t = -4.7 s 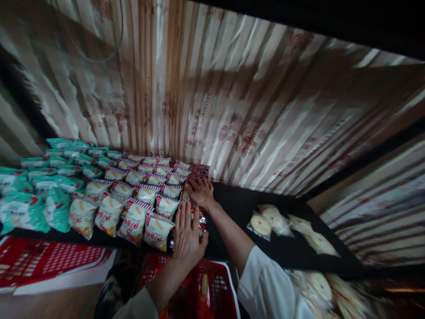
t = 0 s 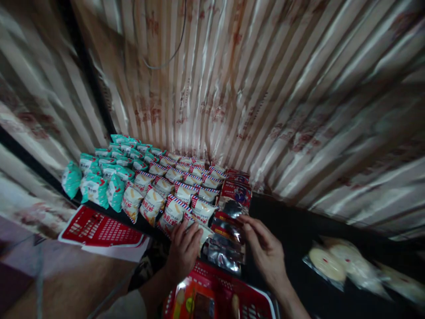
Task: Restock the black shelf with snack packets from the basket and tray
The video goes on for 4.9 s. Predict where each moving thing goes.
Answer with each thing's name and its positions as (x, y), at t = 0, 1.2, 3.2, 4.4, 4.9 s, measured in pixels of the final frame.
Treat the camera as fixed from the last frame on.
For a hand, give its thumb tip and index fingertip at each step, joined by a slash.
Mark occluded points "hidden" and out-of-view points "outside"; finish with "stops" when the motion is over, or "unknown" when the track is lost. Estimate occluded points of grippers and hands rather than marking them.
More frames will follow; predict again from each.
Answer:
left hand: (196, 243)/(201, 232) (197, 241)/(204, 232) (213, 296)/(221, 283) (212, 288)/(228, 279) (212, 287)/(228, 281)
right hand: (243, 226)/(238, 218) (204, 187)/(205, 189) (274, 206)/(273, 202) (243, 214)/(238, 208) unknown

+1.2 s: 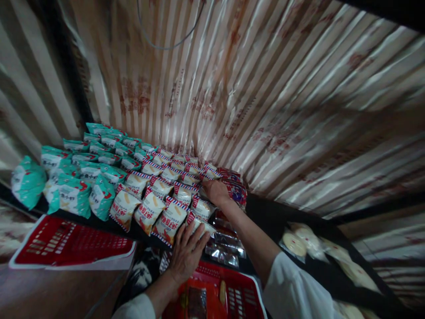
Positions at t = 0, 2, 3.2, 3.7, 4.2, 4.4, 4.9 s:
white snack bag with striped edges: (201, 228) (194, 235) stops
left hand: (202, 244)/(209, 234) (221, 294)/(229, 281) (217, 286)/(230, 274) (217, 284)/(230, 275) (219, 292)/(228, 282) (214, 300)/(226, 288) (190, 301)/(198, 278)
right hand: (205, 187)/(203, 189) (268, 203)/(264, 199) (239, 212)/(232, 205) unknown

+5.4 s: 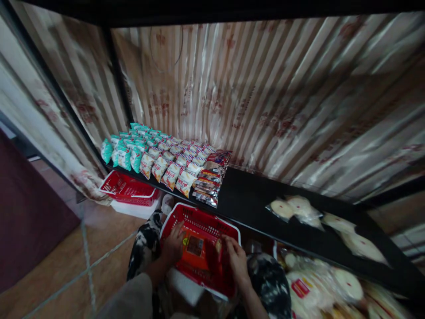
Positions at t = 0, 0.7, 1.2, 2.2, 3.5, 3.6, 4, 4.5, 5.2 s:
left hand: (180, 239)/(187, 233) (164, 188)/(160, 177) (142, 176)/(137, 168) (108, 157)/(106, 148) (120, 156)/(119, 148) (121, 156)/(119, 148) (121, 156)/(120, 147) (118, 155)/(117, 147) (135, 170)/(139, 162)
right hand: (227, 238)/(221, 238) (183, 220)/(178, 211) (176, 215)/(175, 208) (125, 177)/(126, 171) (122, 166)/(122, 157) (122, 166)/(122, 157) (123, 165)/(123, 156) (122, 167)/(121, 159) (139, 173)/(140, 161)

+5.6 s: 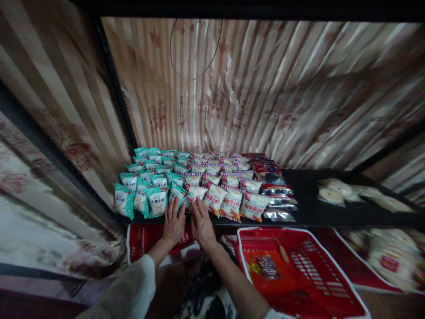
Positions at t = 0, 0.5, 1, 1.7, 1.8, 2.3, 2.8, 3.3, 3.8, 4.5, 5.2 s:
left hand: (182, 215)/(185, 203) (183, 217)/(187, 205) (214, 228)/(221, 215) (224, 228)/(230, 216) (227, 228)/(234, 217) (232, 226)/(238, 216) (231, 227)/(238, 215) (232, 228)/(239, 215) (245, 237)/(257, 225) (269, 241)/(282, 229) (270, 242)/(278, 230)
right hand: (195, 217)/(191, 200) (201, 224)/(196, 207) (227, 217)/(229, 202) (253, 224)/(253, 209) (260, 224)/(262, 210) (251, 214)/(254, 202) (251, 213)/(253, 202) (252, 212)/(254, 201) (258, 218)/(262, 205) (292, 194)/(288, 187) (275, 175)/(277, 174)

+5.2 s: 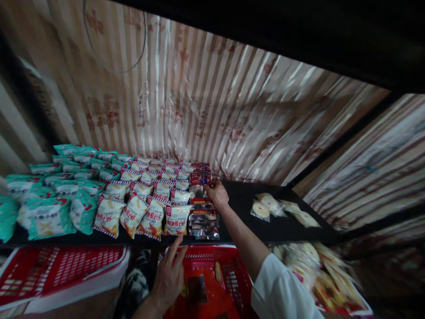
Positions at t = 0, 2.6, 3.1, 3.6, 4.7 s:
red and blue foil snack packet: (201, 167) (212, 160) (205, 166) stops
row of overlapping red and silver foil packets: (203, 207) (204, 196) stops
left hand: (177, 262)/(188, 246) (216, 214)/(214, 201) stops
right hand: (207, 184)/(211, 184) (216, 157)/(214, 159) (210, 164)/(209, 166) (209, 165)/(211, 167) (206, 170)/(208, 172)

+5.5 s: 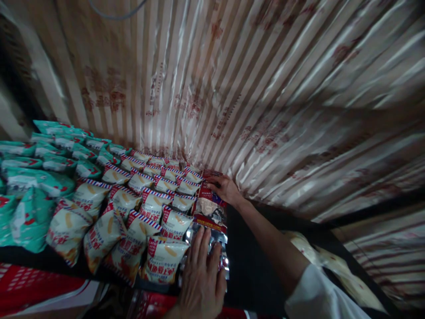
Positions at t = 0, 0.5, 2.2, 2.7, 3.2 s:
row of overlapping red and silver foil packets: (209, 226) (209, 226) (206, 225) (205, 226) (200, 226)
left hand: (218, 266)/(220, 243) (218, 267)/(221, 243) (222, 267)/(221, 243) (220, 271)/(222, 244) (215, 279)/(218, 252)
right hand: (209, 185)/(206, 182) (211, 183)/(210, 178) (216, 179)/(219, 175) unknown

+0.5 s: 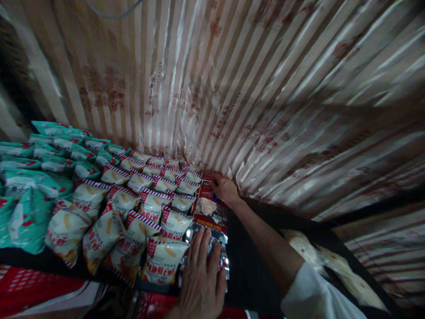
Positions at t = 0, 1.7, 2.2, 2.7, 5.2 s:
row of overlapping red and silver foil packets: (209, 226) (206, 225) (205, 226) (200, 225) (188, 221)
left hand: (218, 267)/(221, 243) (222, 267)/(221, 243) (220, 271)/(222, 244) (216, 279)/(218, 252) unknown
right hand: (210, 182)/(209, 178) (216, 179)/(219, 175) unknown

